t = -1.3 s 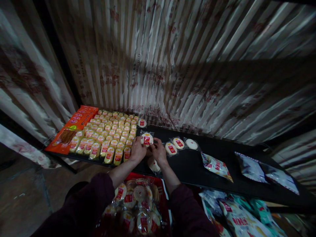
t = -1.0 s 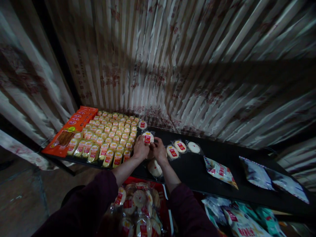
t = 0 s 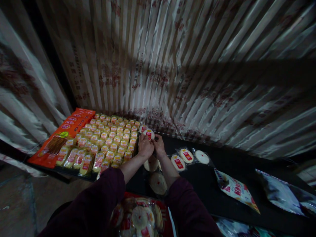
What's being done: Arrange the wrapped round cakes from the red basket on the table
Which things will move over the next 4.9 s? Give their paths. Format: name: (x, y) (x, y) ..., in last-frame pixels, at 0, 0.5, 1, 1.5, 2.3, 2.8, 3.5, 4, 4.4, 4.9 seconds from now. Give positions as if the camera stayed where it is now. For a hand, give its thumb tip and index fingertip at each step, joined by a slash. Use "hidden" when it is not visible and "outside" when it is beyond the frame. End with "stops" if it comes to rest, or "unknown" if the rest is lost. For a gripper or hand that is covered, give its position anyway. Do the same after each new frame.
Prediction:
wrapped round cake with red label: (151, 164) (151, 164) (151, 164) (151, 164) (151, 164) (149, 161) (147, 160) (145, 165) (140, 170) (140, 175)
left hand: (150, 142)/(148, 136) (149, 136)/(148, 135) (149, 137)/(148, 135) (149, 137)/(147, 135) (150, 142)/(150, 142) (148, 167)/(152, 164) (145, 183)/(149, 170) (143, 181)/(143, 172) (134, 183)/(136, 176) (137, 188)/(137, 186)
right hand: (152, 140)/(154, 135) (149, 136)/(150, 133) (149, 137)/(149, 134) (149, 138)/(148, 134) (151, 142)/(149, 139) (154, 158)/(152, 154) (154, 169)/(155, 160) (144, 180)/(144, 171) (144, 189)/(144, 177) (152, 190)/(152, 179)

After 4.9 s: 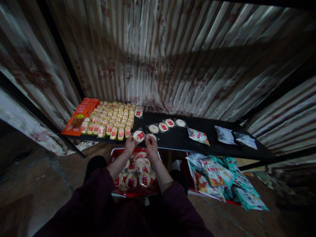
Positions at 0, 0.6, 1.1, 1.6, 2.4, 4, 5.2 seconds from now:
wrapped round cake with red label: (139, 136) (140, 146) (145, 143) (146, 140) (139, 140) (147, 137) (143, 117)
left hand: (138, 138)/(137, 138) (138, 140)/(138, 141) (141, 141)/(141, 141) (141, 140)/(139, 137) (140, 141)/(140, 140) (143, 143)/(144, 137) (141, 123)/(143, 118)
right hand: (146, 139)/(147, 135) (144, 144)/(144, 141) (149, 143)/(150, 140) (149, 144)/(151, 140) (144, 147)/(142, 142) (150, 140)/(150, 137) (146, 119)/(146, 118)

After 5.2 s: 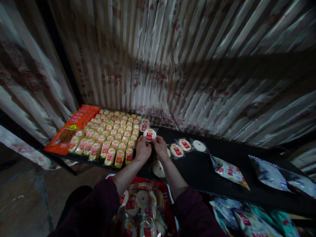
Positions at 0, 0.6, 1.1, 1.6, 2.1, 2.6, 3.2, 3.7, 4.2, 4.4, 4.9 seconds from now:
wrapped round cake with red label: (150, 135) (147, 131) (145, 131) stops
wrapped round cake with red label: (159, 169) (159, 169) (159, 169) (159, 169) (159, 169) (159, 169) (159, 169) (157, 171) (154, 174) (154, 175) (149, 180)
left hand: (147, 144)/(149, 137) (147, 142)/(147, 135) (148, 140)/(147, 134) (147, 140)/(147, 134) (147, 140)/(148, 134) (147, 141)/(148, 135) (151, 159)/(155, 155) (156, 181)/(158, 169) (150, 187)/(154, 174) (148, 189)/(153, 175) (142, 186)/(147, 173)
right hand: (153, 138)/(154, 136) (151, 135)/(151, 133) (149, 134)/(150, 132) (150, 134)/(150, 133) (149, 134)/(150, 133) (150, 135)/(151, 132) (157, 145)/(154, 143) (164, 170)/(161, 166) (155, 187)/(155, 174) (156, 191)/(154, 175) (153, 192)/(150, 180)

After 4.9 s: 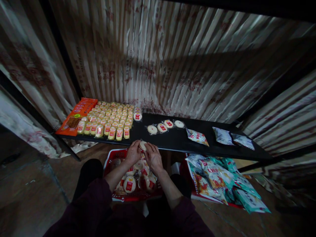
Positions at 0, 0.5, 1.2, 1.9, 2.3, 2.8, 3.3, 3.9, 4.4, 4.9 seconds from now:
left hand: (138, 149)/(142, 141) (140, 144)/(142, 137) (139, 143)/(141, 135) (139, 141)/(136, 142) (140, 140)/(137, 143) (141, 144)/(140, 143) (139, 140)/(143, 142) (138, 140)/(143, 142) (144, 148)/(144, 141) (140, 145)/(142, 138)

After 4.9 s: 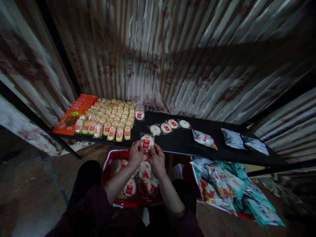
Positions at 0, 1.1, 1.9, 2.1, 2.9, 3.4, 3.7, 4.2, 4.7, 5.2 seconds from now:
wrapped round cake with red label: (147, 142) (145, 127) (144, 118) (143, 118) (142, 117) stops
left hand: (142, 148)/(144, 140) (143, 130)/(144, 124) (143, 118)/(145, 116) (143, 118)/(144, 116) (142, 119)/(143, 119) stops
right hand: (152, 145)/(151, 142) (148, 128)/(149, 126) (146, 120)/(148, 116) (146, 120)/(148, 116) (146, 121)/(147, 117) stops

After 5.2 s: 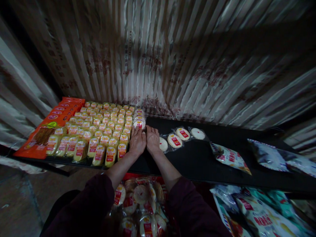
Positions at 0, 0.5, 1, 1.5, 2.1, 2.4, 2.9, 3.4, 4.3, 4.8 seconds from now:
wrapped round cake with red label: (162, 144) (163, 142) (156, 154) (150, 169) (153, 176) (152, 178) (150, 199) (145, 182) (150, 180) (154, 179)
left hand: (143, 133)/(143, 129) (146, 139)/(146, 135) (150, 154)/(153, 149) (142, 172)/(145, 164) (144, 176)/(142, 161) (141, 176)/(141, 163) (148, 184)/(146, 179) (138, 176)/(135, 177) (143, 177)/(139, 179) (149, 179)/(150, 175)
right hand: (146, 132)/(146, 127) (153, 144)/(155, 138) (152, 158)/(151, 149) (151, 182)/(146, 167) (161, 181)/(159, 174) (160, 180)/(159, 178) (152, 187)/(154, 184) (152, 190)/(155, 179) (156, 186)/(157, 177) unknown

